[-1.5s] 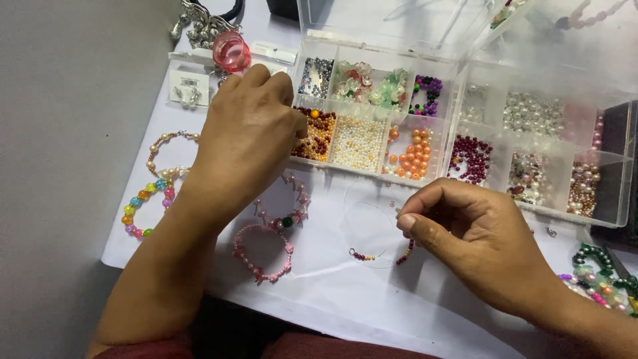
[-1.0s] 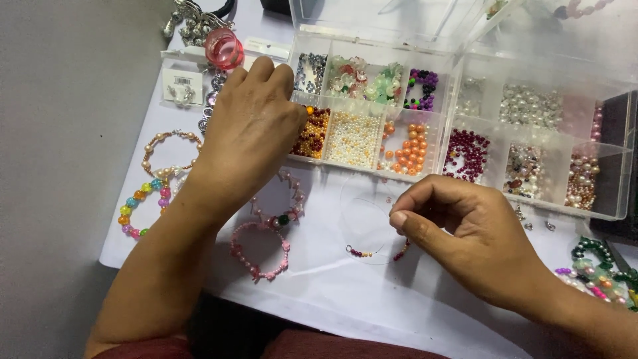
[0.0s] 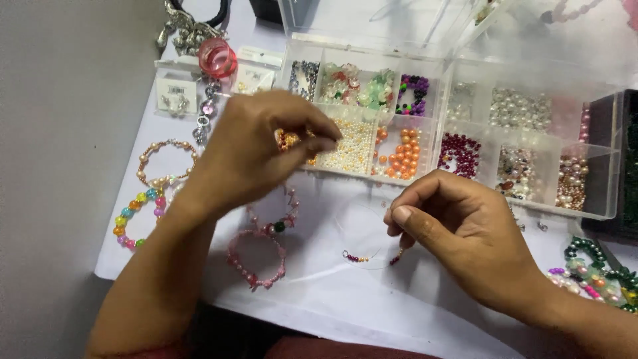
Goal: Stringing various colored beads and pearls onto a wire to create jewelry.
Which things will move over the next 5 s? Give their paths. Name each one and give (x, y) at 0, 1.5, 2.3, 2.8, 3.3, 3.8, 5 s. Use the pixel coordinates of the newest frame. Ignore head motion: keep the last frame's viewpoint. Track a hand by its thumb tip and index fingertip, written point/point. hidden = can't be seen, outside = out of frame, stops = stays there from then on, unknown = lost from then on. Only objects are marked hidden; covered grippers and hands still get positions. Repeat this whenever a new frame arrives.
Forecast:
small maroon bead: hidden (379, 194) (378, 192) (384, 201) (393, 204) hidden (335, 201)
left hand: (334, 142)/(337, 136) (378, 200)/(382, 193) (381, 197)/(390, 191) (385, 206)/(392, 200) (392, 194)/(389, 195) (350, 156)/(349, 158) (296, 132)/(297, 144)
right hand: (397, 210)/(397, 219) (418, 220)/(420, 231) (416, 219)/(417, 228) (410, 221)/(416, 230) (411, 208)/(395, 204) (396, 214)/(394, 212) (393, 218)/(393, 223)

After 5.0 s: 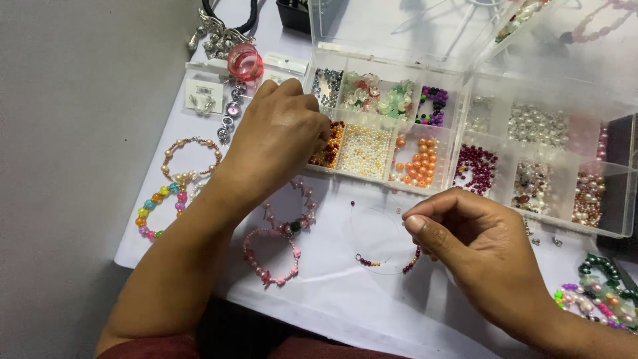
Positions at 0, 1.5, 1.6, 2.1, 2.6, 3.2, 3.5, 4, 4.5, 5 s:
clear wire strung with maroon and gold beads: (393, 269) (402, 268) (402, 269) (401, 269) (402, 269) (407, 268) (406, 268) (397, 268) (391, 267) (388, 266)
small maroon bead: hidden (402, 205) (403, 204) (403, 206) (413, 214) hidden hidden hidden hidden hidden
left hand: (316, 136)/(317, 147) (403, 216)/(382, 185) (403, 214)/(382, 184) (401, 215)/(381, 184) (412, 219)/(413, 203) (415, 209)/(411, 216) (411, 198)/(408, 205) (394, 193)/(388, 190) (317, 134)/(329, 143) (313, 137)/(320, 136)
right hand: (409, 223)/(409, 229) (431, 224)/(430, 231) (430, 227)/(428, 228) (428, 225)/(428, 230) (415, 226)/(412, 226) (414, 220)/(409, 221) (419, 217)/(409, 198) (414, 217)/(411, 215) (416, 217)/(413, 221) (414, 219)/(412, 225)

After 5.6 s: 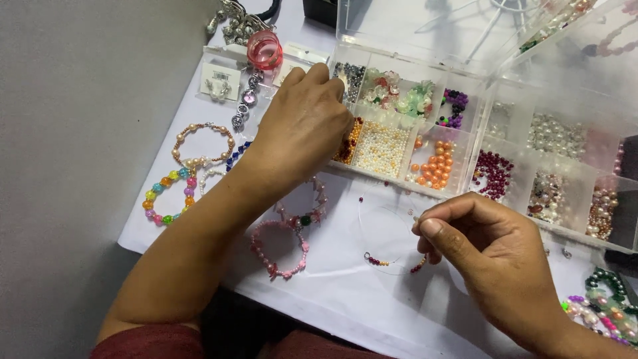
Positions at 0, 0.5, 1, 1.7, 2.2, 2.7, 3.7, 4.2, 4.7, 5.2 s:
clear wire strung with maroon and gold beads: (401, 268) (405, 270) (412, 270) (416, 271) (417, 270) (425, 270) (425, 273) (393, 258) stops
small maroon bead: hidden (374, 134) (425, 208) (425, 209) (431, 226) hidden hidden hidden hidden hidden
left hand: (328, 120)/(329, 133) (368, 137)/(369, 131) (419, 207)/(399, 181) (418, 209)/(398, 185) (428, 228)/(428, 215) (446, 209)/(436, 213) (438, 240)/(449, 243) (419, 215)/(426, 230) (420, 230)/(417, 226) (422, 229)/(417, 243)
right hand: (426, 224)/(423, 230) (438, 220)/(437, 223) (445, 229)/(443, 231) (445, 234)/(447, 243) (433, 233)/(433, 237) (439, 230)/(439, 227) outside (498, 176)/(506, 200) (475, 195)/(482, 200) (431, 233)/(444, 221)

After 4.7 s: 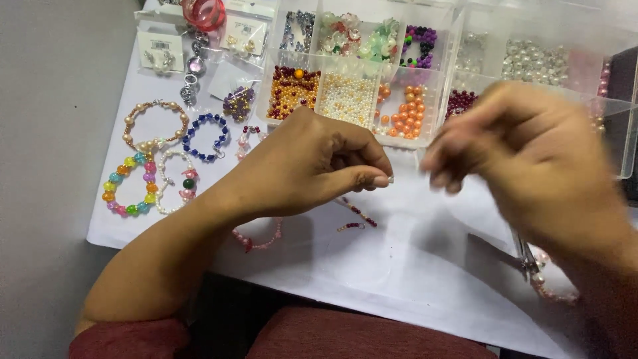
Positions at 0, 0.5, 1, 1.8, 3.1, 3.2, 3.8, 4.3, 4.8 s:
clear wire strung with maroon and gold beads: (362, 216) (365, 216) (368, 212) (351, 221) (356, 228) (356, 228) (342, 235) (345, 240) (339, 242)
left hand: (388, 184)/(385, 180) (388, 181)/(385, 198) (387, 187)/(401, 169) (366, 195)/(375, 191) (396, 196)/(402, 168) (394, 191)/(389, 181) (362, 146)/(360, 143) (413, 193)/(409, 182) (386, 142)/(390, 124)
right hand: (443, 138)/(451, 142) (401, 186)/(414, 172) (393, 203)/(420, 191) (479, 88)/(486, 100) (398, 181)/(413, 174) (401, 176)/(414, 174) (508, 144)/(509, 142) (421, 184)/(432, 183) (526, 120)/(528, 112)

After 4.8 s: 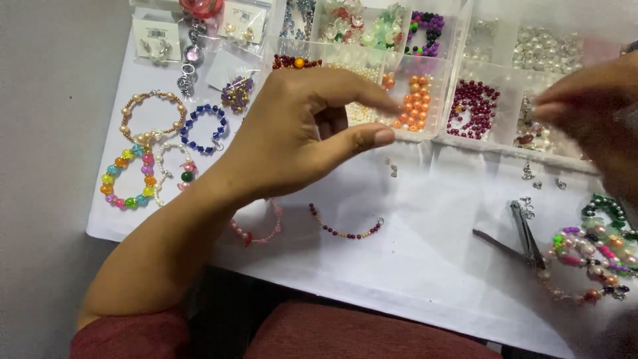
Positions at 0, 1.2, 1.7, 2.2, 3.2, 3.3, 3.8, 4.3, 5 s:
left hand: (392, 131)/(397, 112) (368, 153)/(360, 159) (357, 156)/(353, 158) (346, 128)/(356, 115) (273, 58)/(294, 66) (284, 63)/(297, 66) (275, 58)/(281, 74) (295, 61)/(296, 59) (310, 60)/(297, 60)
right hand: (541, 108)/(542, 99) (551, 70)/(557, 67) unknown

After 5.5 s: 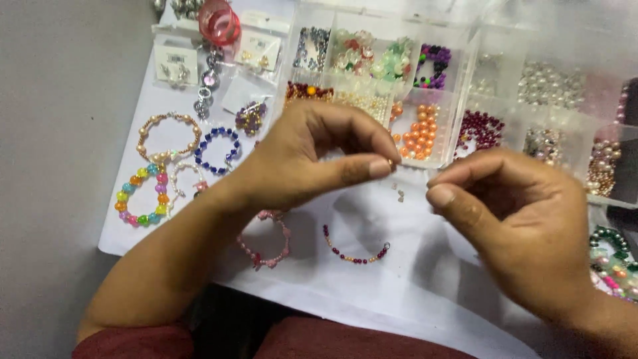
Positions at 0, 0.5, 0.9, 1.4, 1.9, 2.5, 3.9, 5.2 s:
small gold bead: (391, 164) (400, 174) (400, 178) (400, 180) (400, 182) (405, 179) hidden (349, 192)
left hand: (386, 170)/(392, 161) (396, 182)/(402, 171) (398, 185)/(404, 174) (399, 186)/(402, 175) (398, 190)/(401, 177) (405, 170)/(401, 171) (387, 184)/(400, 187) (295, 90)/(301, 101)
right hand: (431, 192)/(436, 188) (450, 197)/(451, 203) (443, 199)/(449, 206) (444, 197)/(447, 205) (439, 199)/(444, 203) (439, 184)/(424, 169) (413, 200)/(412, 197) (409, 201)/(409, 207)

